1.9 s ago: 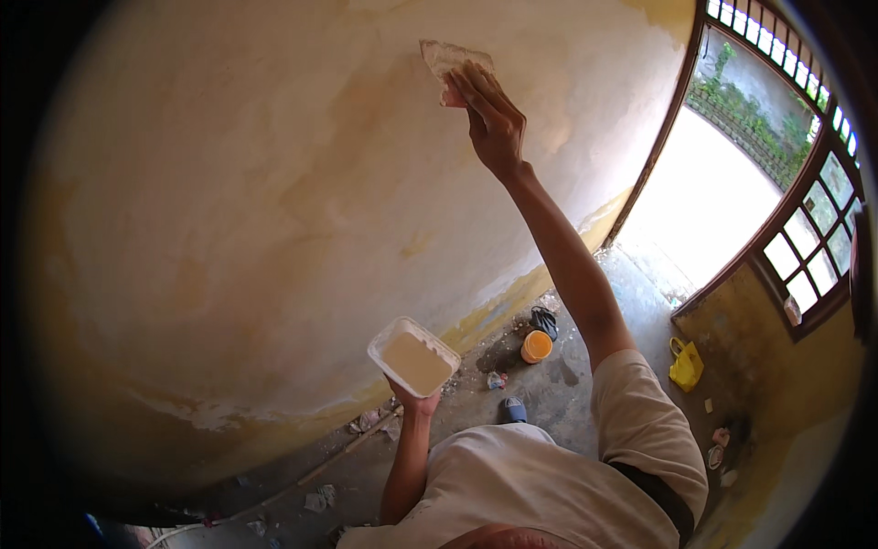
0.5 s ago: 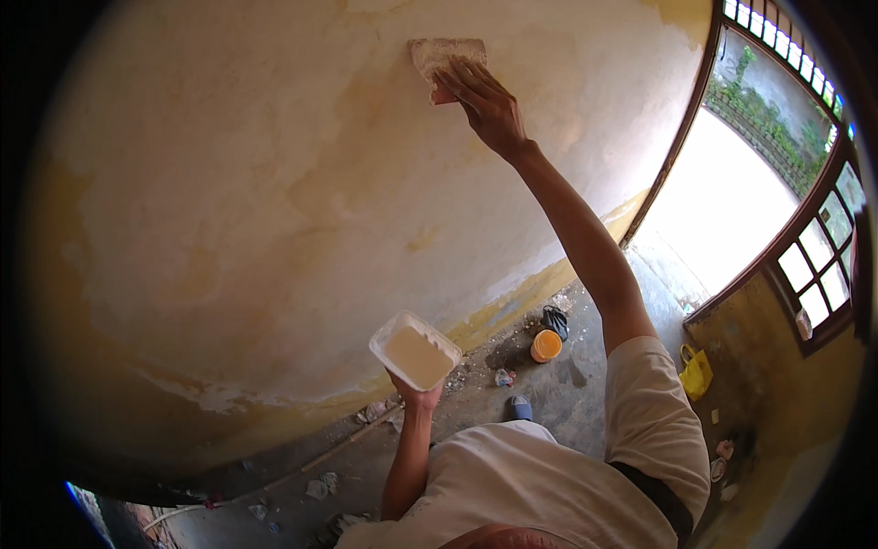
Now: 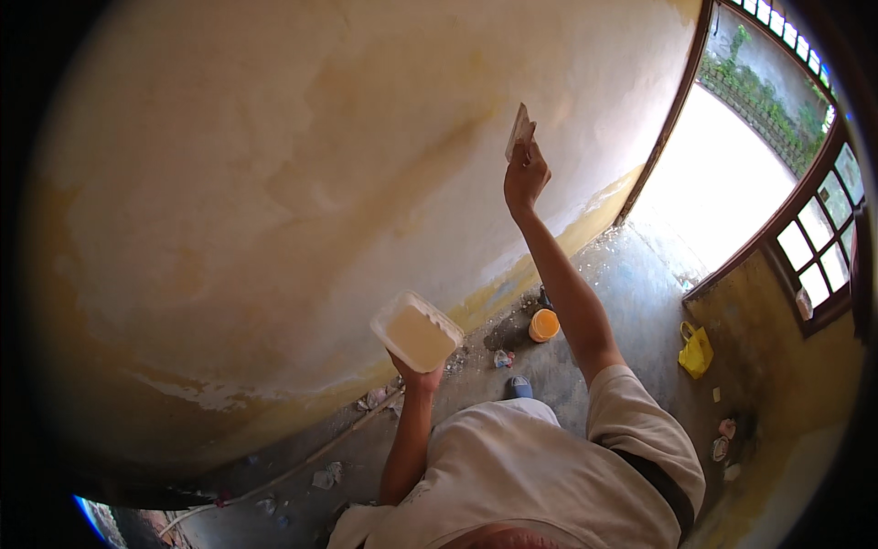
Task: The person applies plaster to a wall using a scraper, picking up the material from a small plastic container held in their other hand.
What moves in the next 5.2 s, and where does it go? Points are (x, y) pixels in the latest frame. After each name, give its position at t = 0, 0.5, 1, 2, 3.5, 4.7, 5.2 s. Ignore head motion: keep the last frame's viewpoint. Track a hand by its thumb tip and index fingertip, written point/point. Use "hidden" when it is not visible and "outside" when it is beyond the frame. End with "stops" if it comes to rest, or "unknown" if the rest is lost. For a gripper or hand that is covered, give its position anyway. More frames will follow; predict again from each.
white plastic plaster container: (417, 334) (405, 346) (402, 347) (399, 355) (375, 366) stops
reddish flat scraper: (520, 132) (316, 244) (549, 126) (516, 161) (335, 105) (445, 63) (369, 319)
left hand: (389, 334)/(408, 316) (382, 347)/(396, 329) (377, 349)/(394, 332) (372, 358)/(388, 339) (352, 369)/(366, 350) (359, 366)/(374, 347) (344, 365)/(368, 340)
right hand: (516, 143)/(523, 126) (342, 250)/(315, 233) (555, 122)/(554, 122) (508, 170)/(509, 165) (347, 140)/(334, 112) (429, 89)/(441, 63) (382, 310)/(397, 317)

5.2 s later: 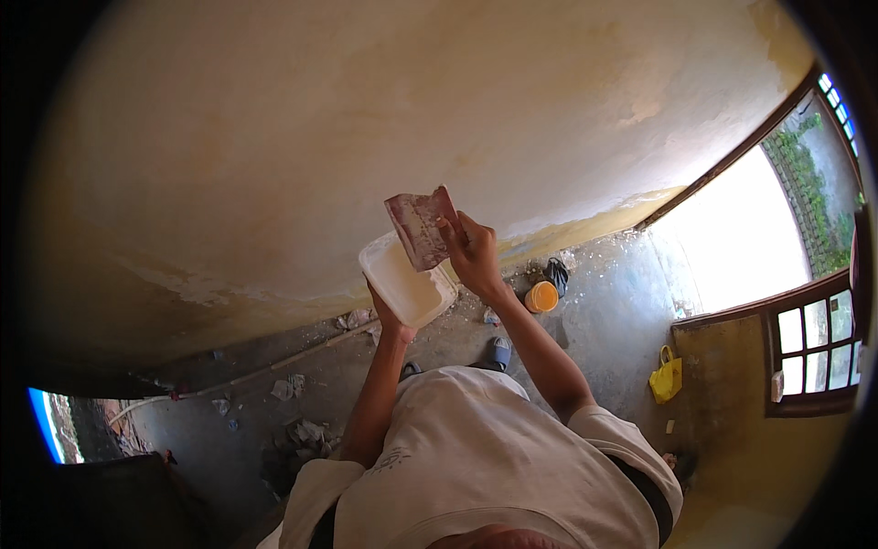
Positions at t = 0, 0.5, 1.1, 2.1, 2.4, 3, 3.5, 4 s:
white plastic plaster container: (405, 281) (419, 284) (462, 275) (527, 275) (540, 277) (543, 273) (544, 263) (540, 250)
reddish flat scraper: (424, 228) (440, 284) (496, 271) (541, 275) (554, 277) (566, 271) (569, 255) (583, 244)
left hand: (372, 269)/(402, 251) (396, 273)/(429, 260) (442, 259)/(476, 250) (502, 255)/(535, 256) (515, 256)/(549, 257) (524, 252)/(549, 251) (527, 247)/(551, 241) (535, 239)/(554, 228)
right hand: (440, 223)/(450, 234) (450, 280)/(459, 287) (504, 268)/(511, 276) (550, 274)/(556, 284) (563, 275)/(560, 281) (576, 266)/(570, 272) (581, 265)/(588, 274) (602, 251)/(596, 248)

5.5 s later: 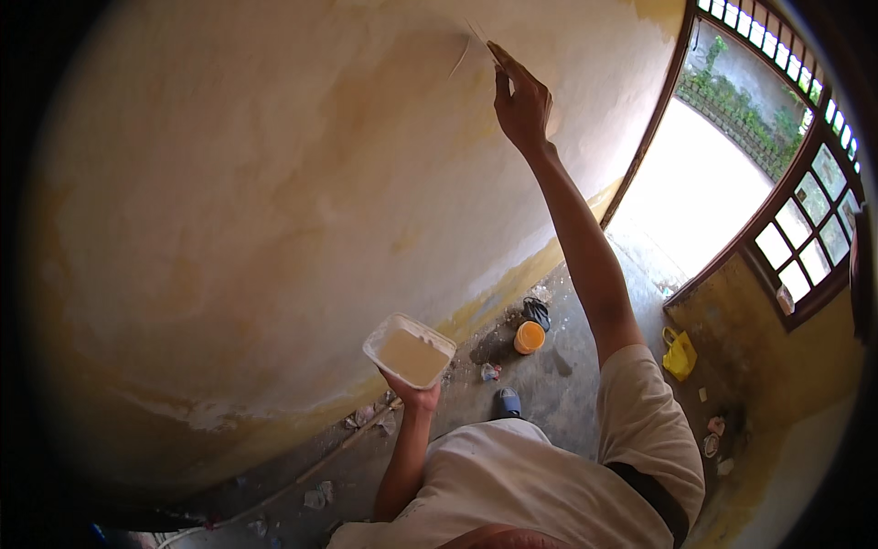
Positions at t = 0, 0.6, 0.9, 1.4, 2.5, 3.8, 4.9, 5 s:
white plastic plaster container: (410, 351) (393, 369) (396, 371) (392, 372) (395, 376) stops
reddish flat scraper: (484, 45) (400, 230) (376, 76) (408, 144) (341, 184) (389, 62) (313, 254) (324, 270)
left hand: (379, 356)/(394, 334) (365, 378)/(377, 354) (367, 377)/(380, 354) (363, 379)/(377, 355) (365, 382)/(377, 359) (364, 387)/(376, 363) stops
right hand: (493, 75)/(483, 50) (417, 245)/(402, 224) (394, 109)/(373, 83) (431, 166)/(415, 141) (366, 206)/(335, 193) (391, 100)/(374, 72) (337, 264)/(305, 262) (348, 267)/(315, 270)

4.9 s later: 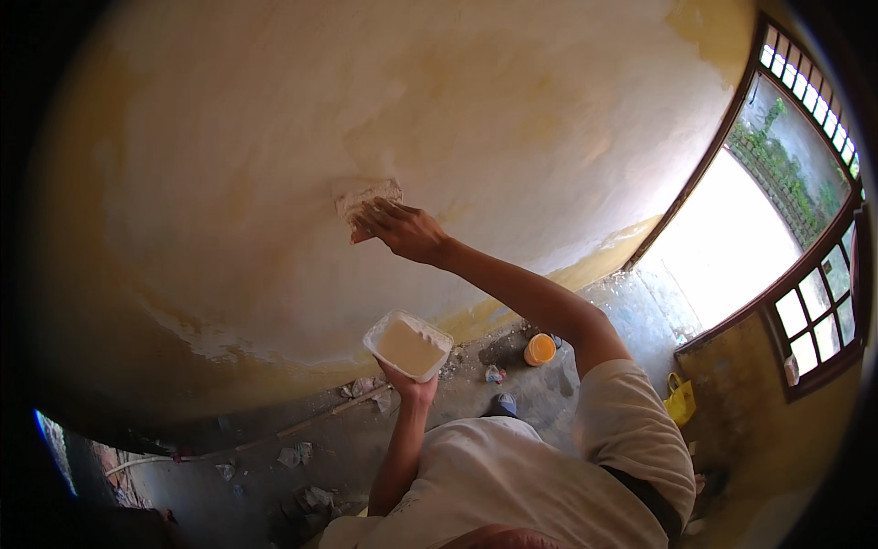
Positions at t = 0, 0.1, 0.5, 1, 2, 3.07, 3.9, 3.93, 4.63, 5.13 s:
white plastic plaster container: (407, 347) (409, 346) (410, 351) (401, 349) (407, 348) (402, 349) (403, 350) (404, 349) (405, 350) (417, 331)
reddish flat scraper: (368, 205) (374, 221) (403, 129) (576, 128) (468, 57) (426, 248) (478, 171) (514, 144) (392, 192) (517, 183)
left hand: (378, 347)/(397, 327) (377, 349)/(395, 328) (380, 351)/(397, 331) (374, 350)/(392, 329) (374, 350)/(392, 328) (372, 353)/(389, 330) (371, 354)/(389, 331) (370, 354)/(390, 331) (374, 349)/(393, 329) (386, 329)/(404, 311)
right hand: (387, 220)/(359, 209) (396, 225)/(367, 218) (422, 153)/(397, 136) (569, 133)/(574, 126) (470, 92)/(457, 70) (446, 252)/(424, 240) (499, 191)/(497, 172) (520, 166)/(523, 147) (412, 211)/(401, 190) (534, 176)/(527, 191)

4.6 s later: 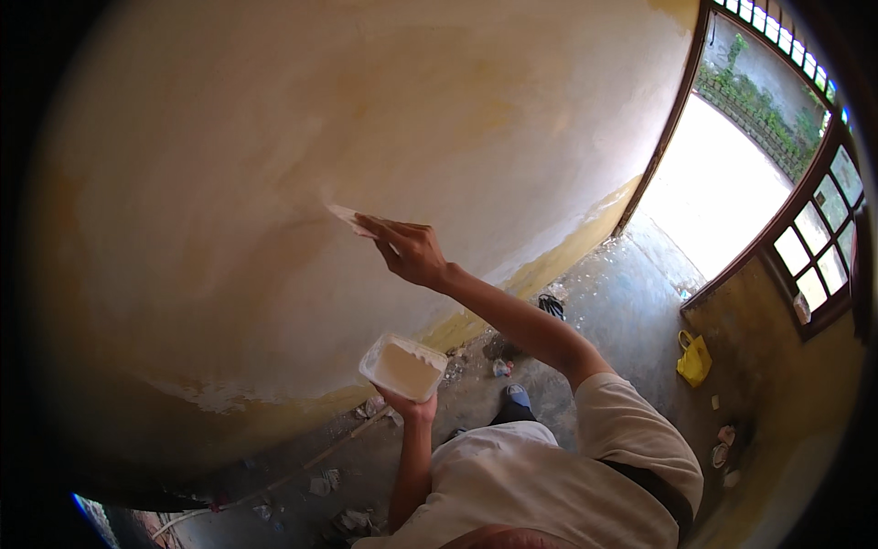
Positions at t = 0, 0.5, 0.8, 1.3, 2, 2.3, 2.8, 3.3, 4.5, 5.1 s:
white plastic plaster container: (403, 368) (412, 347) (441, 333) (477, 319) (505, 302) (517, 307) (520, 295) (514, 274) (485, 261) (475, 272)
reddish flat scraper: (351, 220) (483, 180) (462, 308) (495, 296) (514, 301) (526, 300) (539, 277) (549, 251) (561, 44) (489, 126)
left hand: (373, 372)/(388, 349) (380, 351)/(395, 329) (414, 326)/(434, 306) (444, 310)/(471, 292) (484, 301)/(501, 288) (486, 299)/(514, 286) (503, 285)/(519, 270) (507, 272)/(521, 255) (451, 263)/(467, 243) (440, 274)/(457, 254)
right hand: (377, 234)/(359, 216) (499, 169)/(495, 186) (467, 303)/(477, 306) (498, 291)/(510, 297) (523, 296)/(530, 300) (534, 289)/(536, 300) (553, 283)/(557, 284) (570, 256)/(563, 251) (570, 66)/(567, 49) (510, 143)/(493, 122)

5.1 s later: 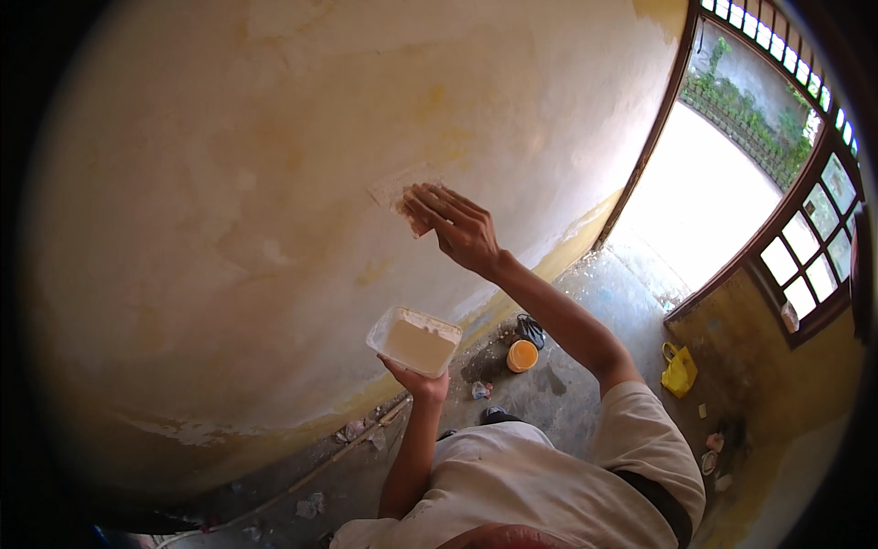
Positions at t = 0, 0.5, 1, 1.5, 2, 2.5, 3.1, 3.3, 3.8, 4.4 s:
white plastic plaster container: (414, 343) (419, 348) (415, 353) (414, 353) (409, 353) (410, 355) (407, 358) (408, 354) (403, 360) (404, 362)
reddish flat scraper: (407, 200) (418, 200) (437, 93) (445, 77) (446, 159) (372, 230) (378, 157) (387, 253) (357, 182) (378, 104)
left hand: (378, 349)/(396, 323) (384, 354)/(403, 329) (378, 361)/(398, 333) (381, 359)/(400, 334) (375, 360)/(394, 335) (376, 362)/(395, 337) (374, 364)/(390, 340) (372, 363)/(394, 336) (371, 366)/(388, 341) (370, 369)/(386, 343)
right hand: (436, 214)/(409, 198) (439, 220)/(412, 208) (431, 128)/(433, 93) (462, 106)/(447, 85) (468, 189)/(456, 164) (386, 255)/(364, 238) (403, 181)/(368, 166) (417, 263)/(388, 253) (369, 211)/(343, 191) (400, 138)/(365, 123)

